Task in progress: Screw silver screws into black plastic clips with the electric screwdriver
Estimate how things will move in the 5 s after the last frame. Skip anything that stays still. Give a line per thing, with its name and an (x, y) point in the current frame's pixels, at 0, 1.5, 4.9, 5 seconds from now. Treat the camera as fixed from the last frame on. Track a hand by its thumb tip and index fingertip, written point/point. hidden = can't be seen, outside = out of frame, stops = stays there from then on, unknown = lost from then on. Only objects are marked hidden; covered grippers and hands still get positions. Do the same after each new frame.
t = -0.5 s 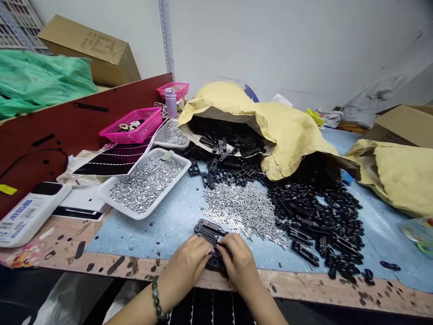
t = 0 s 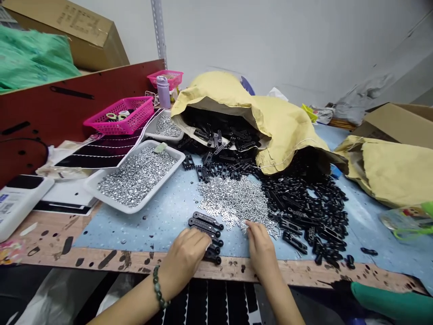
green electric screwdriver: (389, 302) (361, 277) hidden hidden
black plastic clip: (211, 258) (205, 249) stops
left hand: (204, 242)/(211, 248) (205, 257)/(208, 216) (204, 252)/(209, 219) (205, 251)/(209, 219)
right hand: (251, 229)/(243, 223) (345, 263)/(331, 232) unknown

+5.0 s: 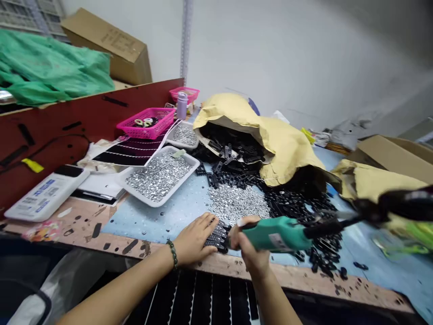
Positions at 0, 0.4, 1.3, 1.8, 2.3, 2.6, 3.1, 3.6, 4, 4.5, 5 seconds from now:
sheet of black adhesive pads: (202, 299) (202, 299) (202, 299) (202, 299) (202, 299) (202, 299) (202, 299) (211, 317) (204, 300) outside (191, 324)
black plastic clip: (215, 246) (215, 246) (211, 261) (211, 262) (210, 262) (215, 263) (220, 258) (215, 248) stops
left hand: (215, 248)/(220, 219) (219, 244)/(223, 213) (202, 266)/(206, 254) (206, 263)/(209, 253) (206, 264)/(209, 257) (206, 264)/(213, 260) (208, 264)/(214, 262) (204, 291)/(212, 279) outside/(192, 319) outside (224, 283)/(217, 283)

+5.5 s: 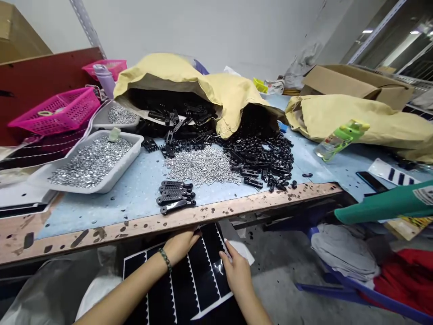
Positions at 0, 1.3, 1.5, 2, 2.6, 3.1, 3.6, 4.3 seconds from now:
sheet of black adhesive pads: (183, 280) (170, 244) stops
strip of black adhesive pads: hidden (165, 220) (164, 221) (157, 222) (156, 222) (158, 217) (150, 202) (158, 216)
right hand: (223, 250)/(224, 240) (182, 234)/(185, 205) (177, 221)/(171, 214) (172, 191)/(177, 201) (171, 192)/(176, 203) (170, 195)/(180, 195) unknown

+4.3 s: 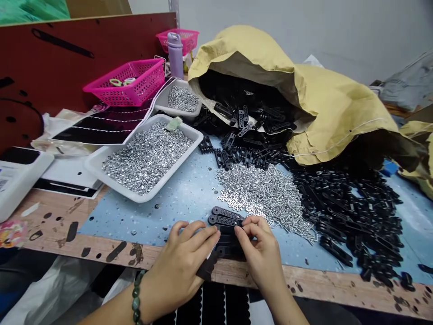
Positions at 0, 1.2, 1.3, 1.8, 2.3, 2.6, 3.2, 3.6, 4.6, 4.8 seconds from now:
strip of black adhesive pads: (208, 265) (207, 264) (207, 264) (207, 265) (212, 259) (205, 243) (201, 255) (208, 251) (207, 233) (189, 222)
left hand: (198, 259)/(223, 235) (195, 255)/(223, 234) (195, 256)/(224, 234) (197, 255)/(225, 235) (205, 251)/(229, 228) (204, 242)/(225, 218) (192, 251)/(218, 226) (202, 245)/(222, 222) (206, 234)/(230, 214) (201, 222)/(215, 197)
right hand: (238, 226)/(240, 243) (241, 227)/(241, 242) (240, 227)/(240, 241) (238, 227)/(239, 242) (235, 225)/(246, 233) (224, 248)/(213, 237) (230, 216)/(228, 218) (230, 218)/(232, 220) (221, 235)/(216, 224) (233, 223)/(232, 233)

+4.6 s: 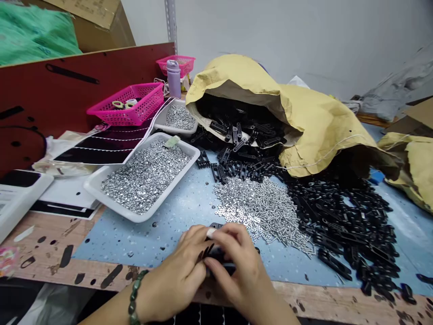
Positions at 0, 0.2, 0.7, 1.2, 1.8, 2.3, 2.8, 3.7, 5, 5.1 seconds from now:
strip of black adhesive pads: (205, 253) (188, 242) (203, 264) (206, 260) (197, 253) (202, 249) hidden hidden hidden hidden
black plastic clip: (229, 274) (229, 274) (229, 274) (229, 274) (229, 274) (229, 274) (236, 276) hidden hidden (233, 296)
bunch of black plastic clips: (220, 244) (220, 244) (220, 244) (220, 244) (230, 243) (237, 251) (237, 249) hidden (228, 250) (228, 264)
left hand: (204, 254)/(227, 232) (199, 241)/(212, 215) (202, 256)/(220, 231) (206, 248)/(222, 229) (217, 249)/(223, 236) (226, 252)/(228, 229) (224, 271)/(231, 218) unknown
right hand: (219, 254)/(213, 243) (230, 241)/(230, 251) (231, 223)/(234, 234) (242, 227)/(249, 225) (236, 248)/(233, 240) (257, 252)/(246, 247) (256, 254)/(254, 239) unknown

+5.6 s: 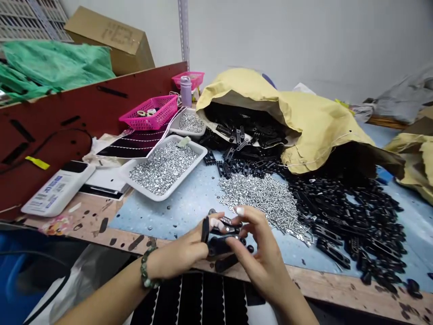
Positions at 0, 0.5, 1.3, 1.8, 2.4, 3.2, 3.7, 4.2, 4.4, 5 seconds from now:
sheet of black adhesive pads: (196, 300) (196, 300) (196, 300) (196, 300) (196, 300) (196, 300) (196, 300) (196, 300) (201, 319) outside
strip of black adhesive pads: (205, 229) (203, 254) (201, 299) (202, 300) (208, 300) hidden hidden hidden hidden hidden
black plastic clip: (231, 260) (231, 260) (229, 255) (228, 254) (230, 254) (237, 254) stops
bunch of black plastic clips: (223, 237) (224, 228) stops
left hand: (212, 243)/(232, 217) (219, 261)/(216, 214) (215, 276)/(226, 256) (216, 281)/(226, 256) (213, 279)/(228, 254) (200, 265)/(215, 245) (202, 269)/(215, 242) (203, 268)/(222, 250) (225, 316)/(248, 308) (251, 312)/(260, 300)
right hand: (231, 237)/(230, 217) (259, 242)/(256, 241) (237, 252)/(236, 255) (236, 250)/(234, 253) (239, 251)/(241, 250) (226, 240)/(224, 243) (224, 237)/(220, 242) (266, 264)/(270, 266) (273, 314)/(277, 310) (291, 317)/(281, 316)

